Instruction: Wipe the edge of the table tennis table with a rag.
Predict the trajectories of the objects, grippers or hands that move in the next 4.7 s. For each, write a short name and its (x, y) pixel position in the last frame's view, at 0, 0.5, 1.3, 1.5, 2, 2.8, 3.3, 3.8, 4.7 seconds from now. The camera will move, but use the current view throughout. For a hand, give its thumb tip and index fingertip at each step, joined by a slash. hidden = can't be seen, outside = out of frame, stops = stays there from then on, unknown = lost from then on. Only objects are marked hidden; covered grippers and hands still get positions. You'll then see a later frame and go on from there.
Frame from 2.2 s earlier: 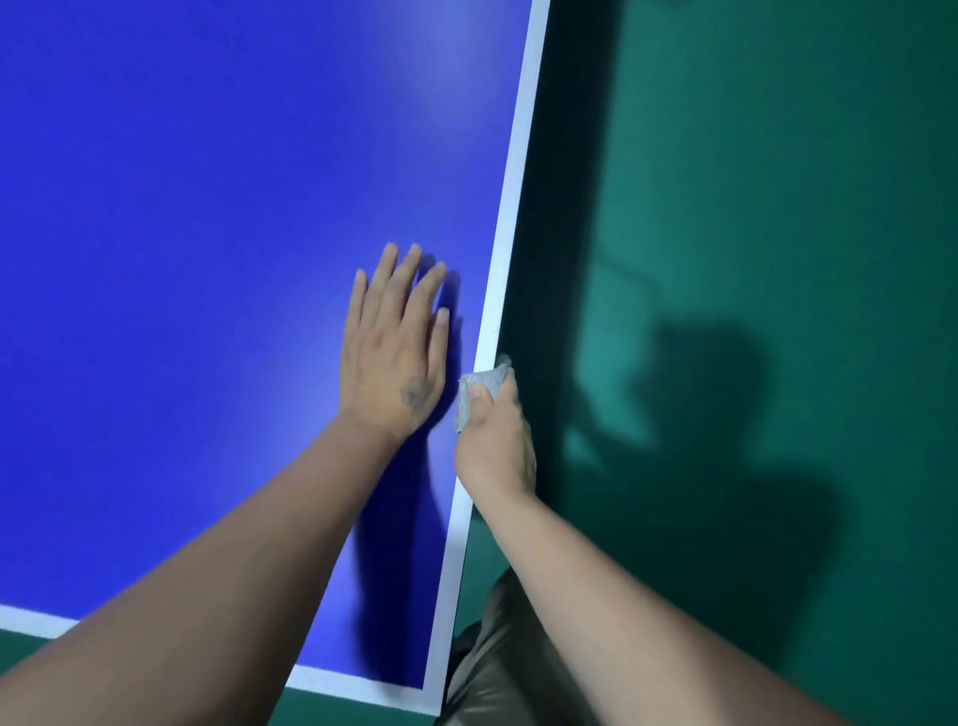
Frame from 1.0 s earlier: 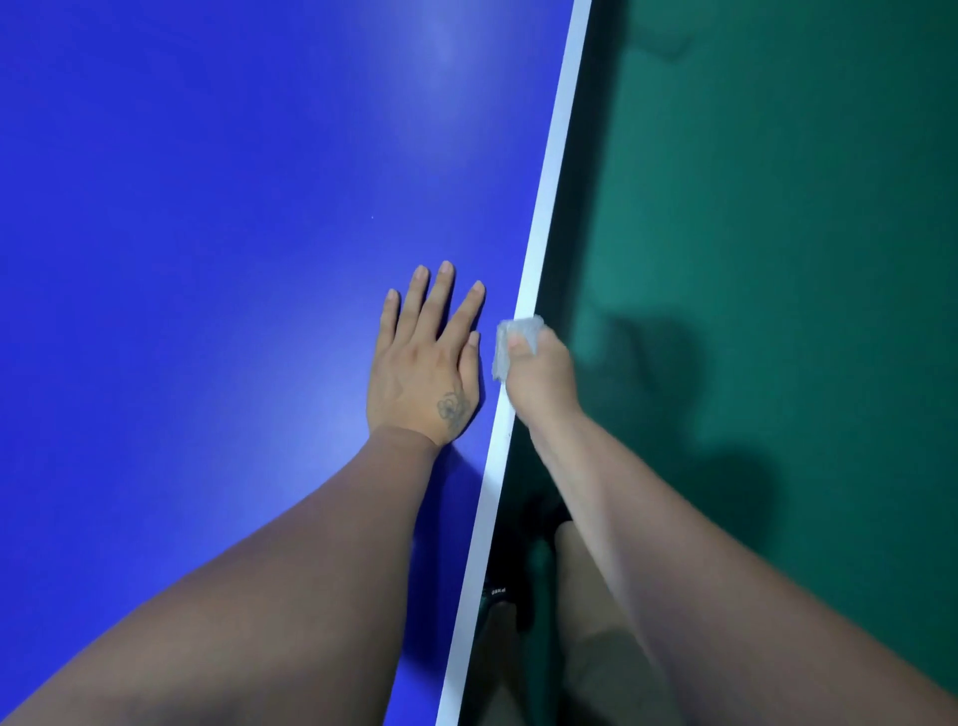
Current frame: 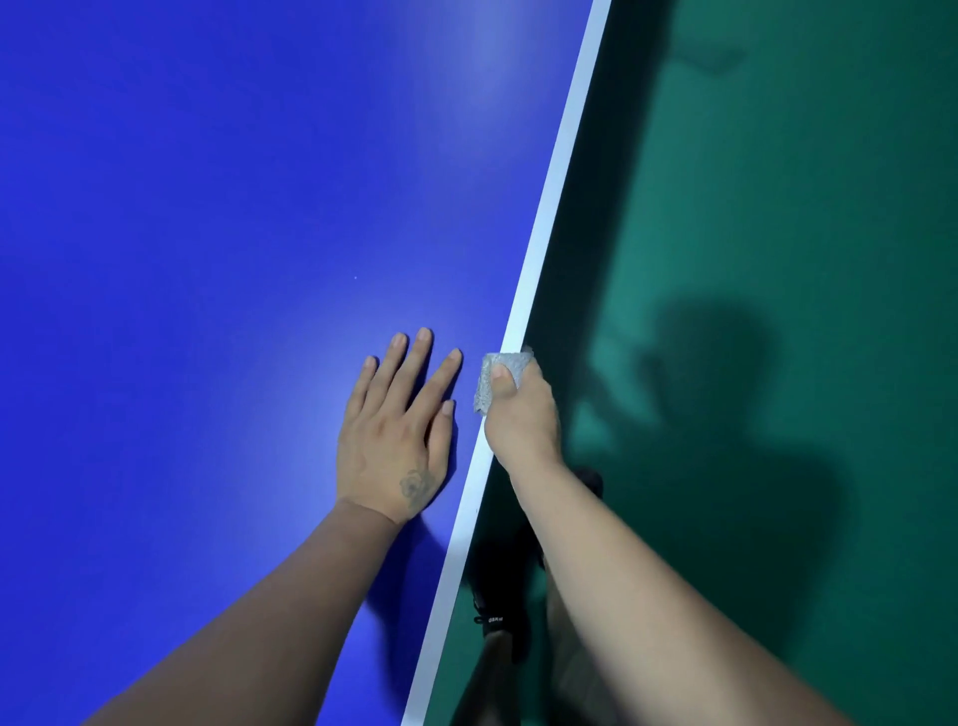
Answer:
small light gray-blue rag: (503, 373) (539, 222) (559, 164) (551, 204) (573, 93) (586, 45) (583, 50) (595, 24) outside
left hand: (438, 393)/(446, 348) (510, 152)/(504, 118) (518, 130)/(508, 85) (516, 131)/(508, 84) (515, 131)/(507, 83) (515, 135)/(508, 86) (556, 17)/outside outside outside
right hand: (503, 362)/(516, 353) (540, 216)/(532, 236) (563, 151)/(559, 171) (553, 188)/(567, 195) (581, 79)/(571, 113) (598, 33)/(583, 58) (594, 32)/(587, 71) (598, 9)/(618, 20) outside

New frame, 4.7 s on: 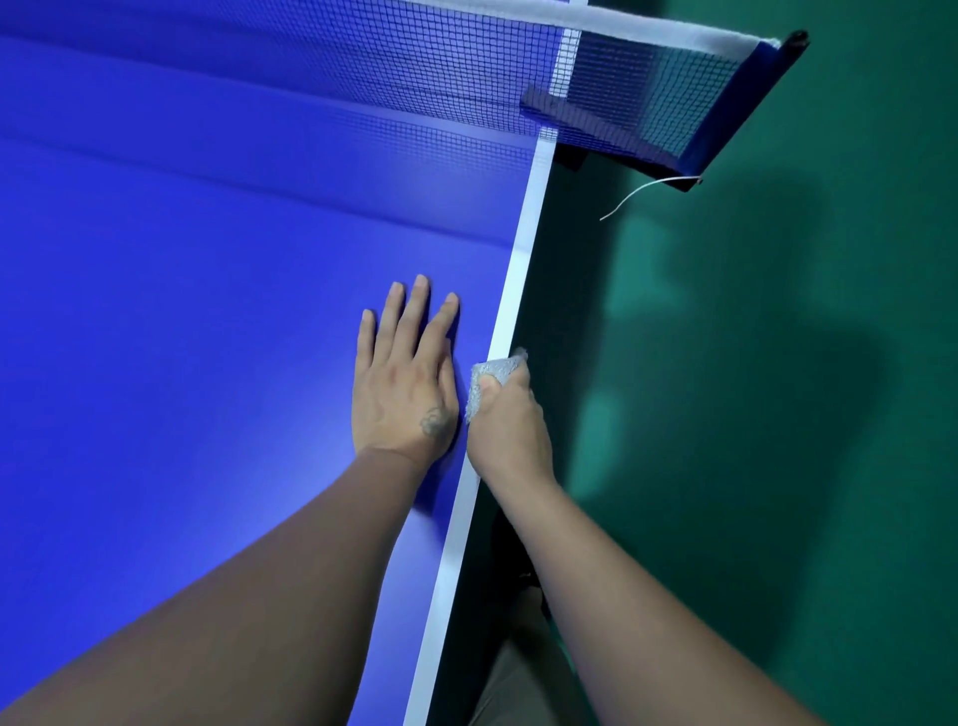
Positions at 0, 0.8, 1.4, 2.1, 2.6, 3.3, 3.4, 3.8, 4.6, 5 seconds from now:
small light gray-blue rag: (493, 376) (510, 307) (525, 255) (554, 188) (690, 225) outside outside outside (575, 69) (574, 19)
left hand: (435, 343)/(441, 292) (436, 347)/(443, 295) (471, 202)/(459, 159) (481, 181)/(463, 137) (514, 184)/(497, 152) outside outside outside outside outside
right hand: (492, 371)/(526, 345) (506, 303)/(543, 280) (521, 252)/(553, 226) (560, 178)/(557, 188) (711, 222)/(689, 242) outside outside outside/(832, 20) (586, 48)/(583, 78) outside/(597, 13)

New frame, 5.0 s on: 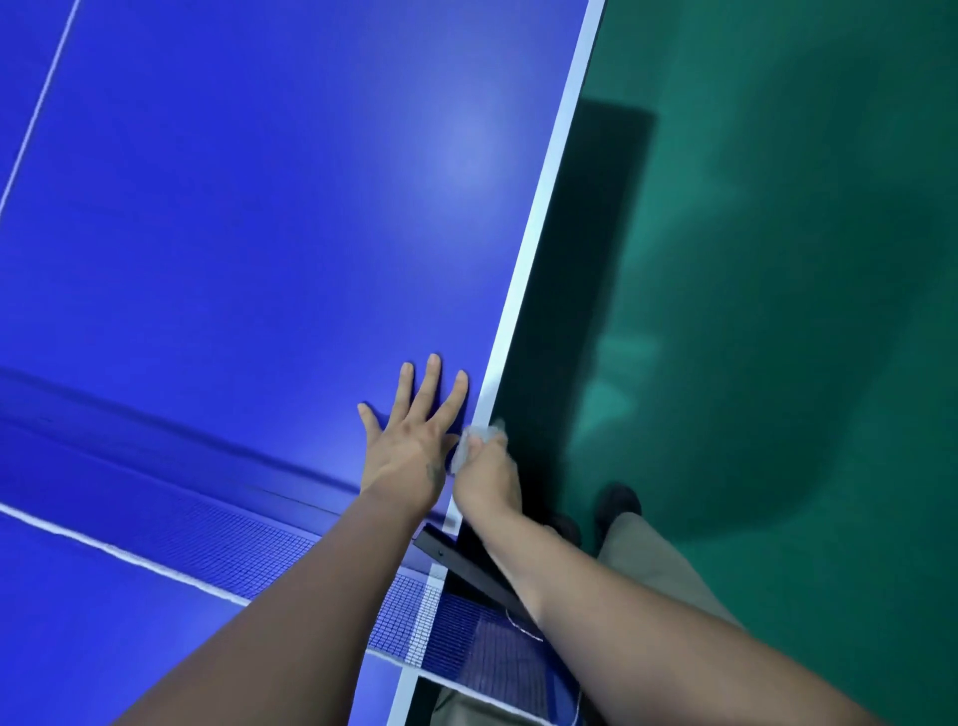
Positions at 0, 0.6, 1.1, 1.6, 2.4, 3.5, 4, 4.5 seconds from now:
small light gray-blue rag: (474, 442) (488, 404) (515, 306) (505, 337) (534, 239) (569, 103) (570, 102) (581, 76)
left hand: (441, 429)/(457, 369) (455, 418)/(432, 355) (453, 242)/(437, 207) (505, 165)/(490, 130) (522, 129)/(497, 85) stops
right hand: (478, 431)/(502, 415) (487, 400)/(512, 383) (519, 299)/(534, 295) (506, 327)/(532, 311) (536, 227)/(554, 215) (571, 88)/(575, 99) (575, 86)/(589, 87) (577, 66)/(603, 57)

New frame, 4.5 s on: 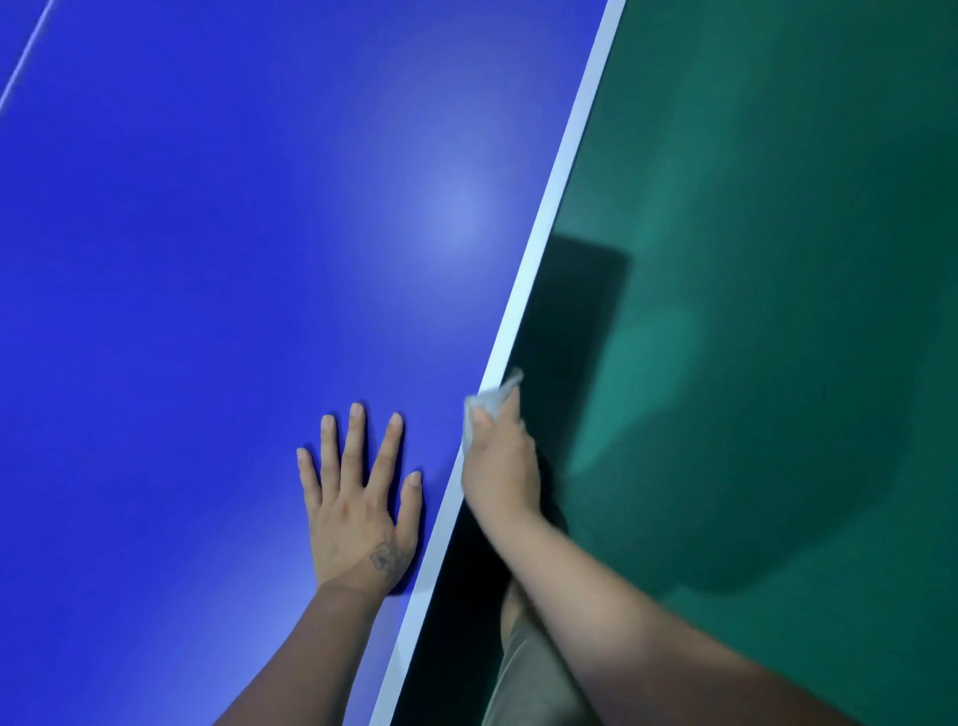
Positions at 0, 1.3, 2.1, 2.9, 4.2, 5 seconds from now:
small light gray-blue rag: (488, 403) (553, 204) (553, 202) (569, 150) outside outside
left hand: (412, 470)/(388, 416) (518, 133)/(516, 92) (516, 137)/(513, 97) (516, 131)/(514, 97) outside outside
right hand: (480, 402)/(518, 370) (547, 190)/(547, 198) (553, 184)/(567, 190) (570, 135)/(595, 130) outside outside

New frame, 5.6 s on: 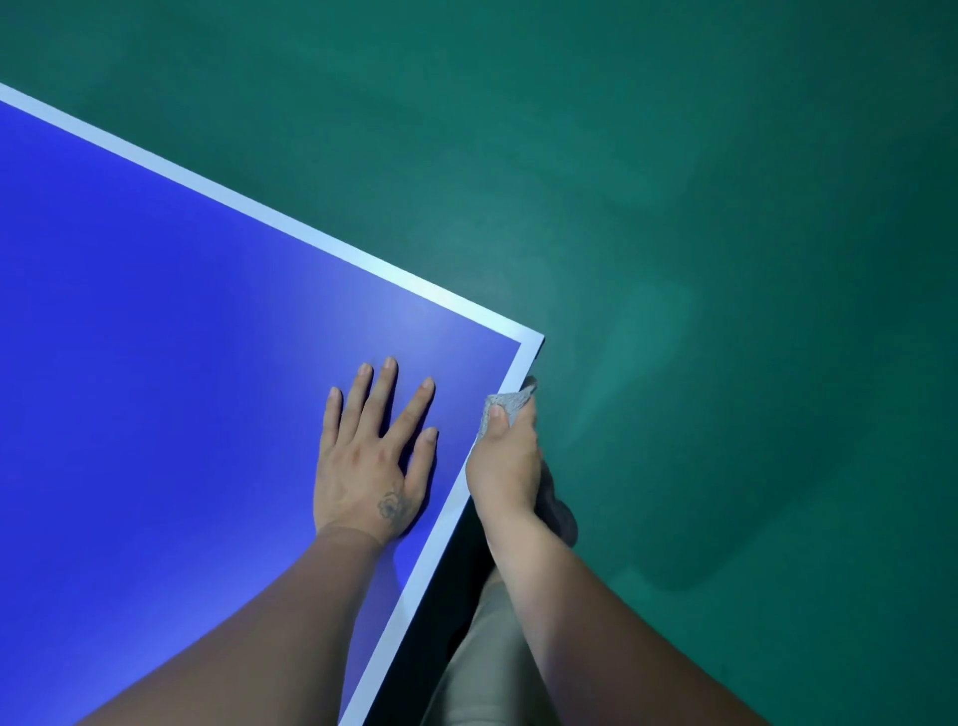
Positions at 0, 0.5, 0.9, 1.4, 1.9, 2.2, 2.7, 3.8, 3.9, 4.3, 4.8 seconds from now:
small light gray-blue rag: (506, 404) (533, 353) (569, 315) (519, 325) (450, 300) (409, 281) (402, 272) (255, 206) (272, 216) (235, 200) (189, 175)
left hand: (423, 427)/(420, 377) (421, 423)/(417, 374) (422, 365)/(396, 328) (377, 276)/(319, 277) (348, 278)/(297, 274) (343, 289)/(293, 284) (347, 293)/(299, 287) (346, 290)/(300, 288) (344, 288)/(297, 286) (275, 258)/(238, 269) (30, 146)/outside
right hand: (507, 405)/(537, 386) (536, 346)/(547, 338) (573, 314)/(569, 316) (522, 324)/(508, 305) (456, 299)/(441, 280) (414, 279)/(405, 263) (403, 274)/(394, 252) (254, 201)/(267, 207) (271, 214)/(275, 210) (233, 194)/(242, 193) (182, 173)/(199, 178)

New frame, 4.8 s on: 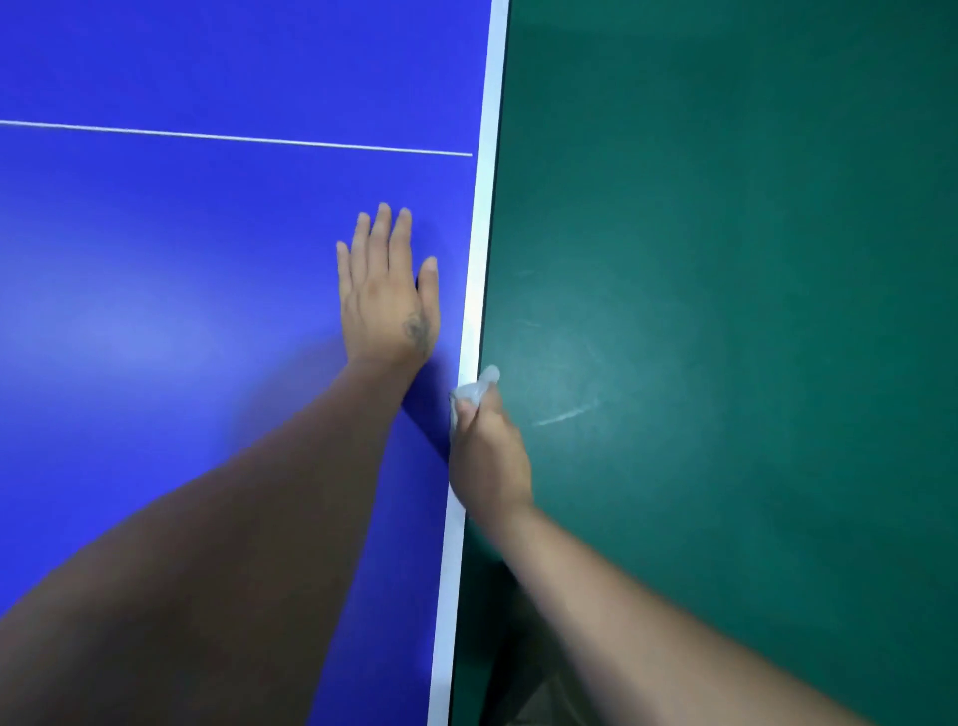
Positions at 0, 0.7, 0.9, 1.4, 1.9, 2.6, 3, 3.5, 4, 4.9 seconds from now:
small light gray-blue rag: (473, 392) (480, 269) (478, 299) (489, 173) (487, 183) (493, 91) (499, 25) outside (503, 14) outside
left hand: (421, 259)/(396, 217) (424, 229)/(403, 179) (424, 226)/(404, 178) (426, 229)/(406, 180) (427, 233)/(407, 179) (425, 141)/(402, 109) outside outside outside outside
right hand: (464, 403)/(481, 387) (479, 265)/(489, 267) (476, 293)/(496, 275) (490, 169)/(495, 194) (485, 176)/(505, 176) (491, 89)/(490, 108) (495, 27)/(497, 50) outside outside/(516, 15) outside

